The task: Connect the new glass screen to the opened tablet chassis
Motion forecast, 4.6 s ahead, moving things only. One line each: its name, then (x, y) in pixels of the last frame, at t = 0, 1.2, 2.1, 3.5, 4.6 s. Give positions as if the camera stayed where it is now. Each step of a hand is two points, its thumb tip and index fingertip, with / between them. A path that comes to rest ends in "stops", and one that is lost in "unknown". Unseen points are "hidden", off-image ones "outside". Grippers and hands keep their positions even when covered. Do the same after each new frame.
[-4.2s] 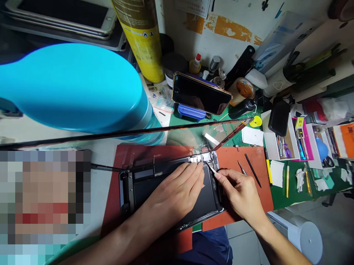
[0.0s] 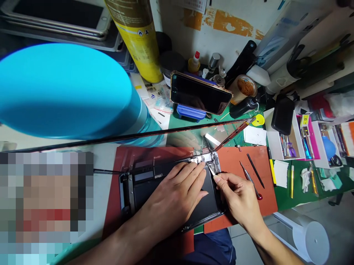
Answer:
silver metal tweezers: (212, 173) (226, 171) (223, 174) (222, 173) (258, 184)
left hand: (206, 190)/(208, 171) (212, 197)/(214, 172) (213, 195)/(212, 174) (217, 192)/(217, 167) (217, 192)/(215, 166)
right hand: (216, 176)/(212, 185) (226, 174)/(221, 180) (222, 175)/(220, 187) (223, 176)/(218, 182) (255, 192)/(250, 188)

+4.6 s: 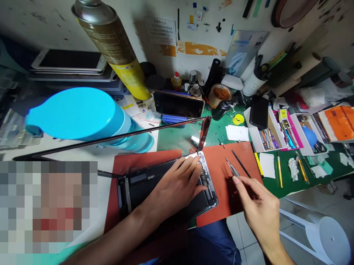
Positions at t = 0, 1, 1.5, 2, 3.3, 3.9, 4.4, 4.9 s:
silver metal tweezers: (235, 172) (245, 169) (249, 168) stops
small black adhesive strip: hidden hidden hidden hidden (222, 197) (218, 192) (209, 177) (201, 163)
right hand: (236, 181)/(234, 179) (208, 131)/(206, 133) (203, 124)/(200, 127) (210, 125)/(206, 131) (228, 195)/(221, 199) (220, 188)/(214, 197) (214, 169)/(208, 172) (214, 165)/(209, 175)

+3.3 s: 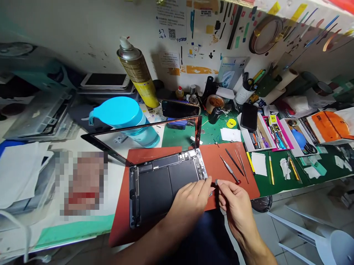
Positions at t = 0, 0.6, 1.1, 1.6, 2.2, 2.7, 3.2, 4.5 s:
small black adhesive strip: (213, 184) (209, 179) (202, 166) (196, 155) (195, 155) (198, 160) (199, 163) (199, 165)
left hand: (209, 190)/(213, 183) (206, 189)/(212, 183) (195, 158)/(199, 160) (196, 156)/(195, 161) (194, 154)/(195, 160) (198, 157)/(197, 162) (199, 161)/(199, 163) (196, 165)/(197, 165)
right hand: (217, 180)/(213, 187) (211, 175)/(207, 185) (208, 161)/(203, 165) (207, 157)/(204, 167) (207, 159)/(203, 163) (202, 163)/(197, 163) (206, 171)/(200, 167) (203, 162)/(201, 168)

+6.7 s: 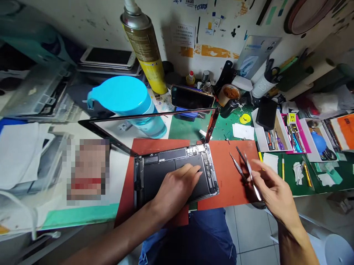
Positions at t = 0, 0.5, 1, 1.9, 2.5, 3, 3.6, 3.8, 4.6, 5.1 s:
silver metal tweezers: (252, 179) (250, 173) (231, 166) (228, 156) (231, 156) (232, 153) (227, 144) stops
small black adhesive strip: (200, 170) (202, 169) (205, 168) (214, 156) (219, 152) (212, 152) (209, 147) stops
left hand: (199, 173)/(199, 172) (200, 174)/(202, 173) (201, 175)/(203, 170) (201, 180)/(201, 172) (204, 197)/(207, 187) (195, 186)/(202, 180) (195, 171)/(206, 161) (196, 170)/(206, 158) (199, 169)/(206, 157) (200, 169)/(206, 155)
right hand: (252, 173)/(249, 166) (249, 173)/(247, 172) (227, 165)/(228, 164) (229, 153)/(233, 155) (230, 153)/(236, 155) (229, 149)/(233, 154) (220, 142)/(224, 144) stops

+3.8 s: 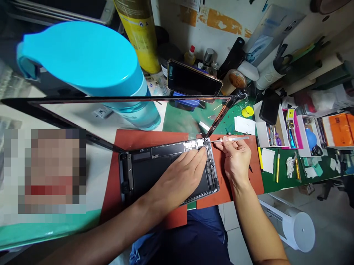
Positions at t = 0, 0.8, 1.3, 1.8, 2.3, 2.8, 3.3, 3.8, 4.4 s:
silver metal tweezers: (232, 139) (233, 140) (232, 140) (232, 140) (232, 141) (233, 142) (235, 142) (237, 142) (240, 142)
left hand: (196, 168)/(207, 154) (199, 166)/(207, 152) (200, 166)/(207, 150) (203, 166)/(208, 150) (204, 168)/(207, 149) (205, 169)/(208, 150) (207, 168)/(210, 151) (208, 168)/(211, 151) (203, 168)/(208, 160)
right hand: (224, 137)/(227, 137) (225, 137)/(227, 138) (223, 137)/(226, 139) (223, 137)/(226, 139) (225, 138)/(228, 140) (223, 138)/(227, 141) (225, 139)/(228, 141) (229, 138)/(231, 141) (233, 139)/(235, 141)

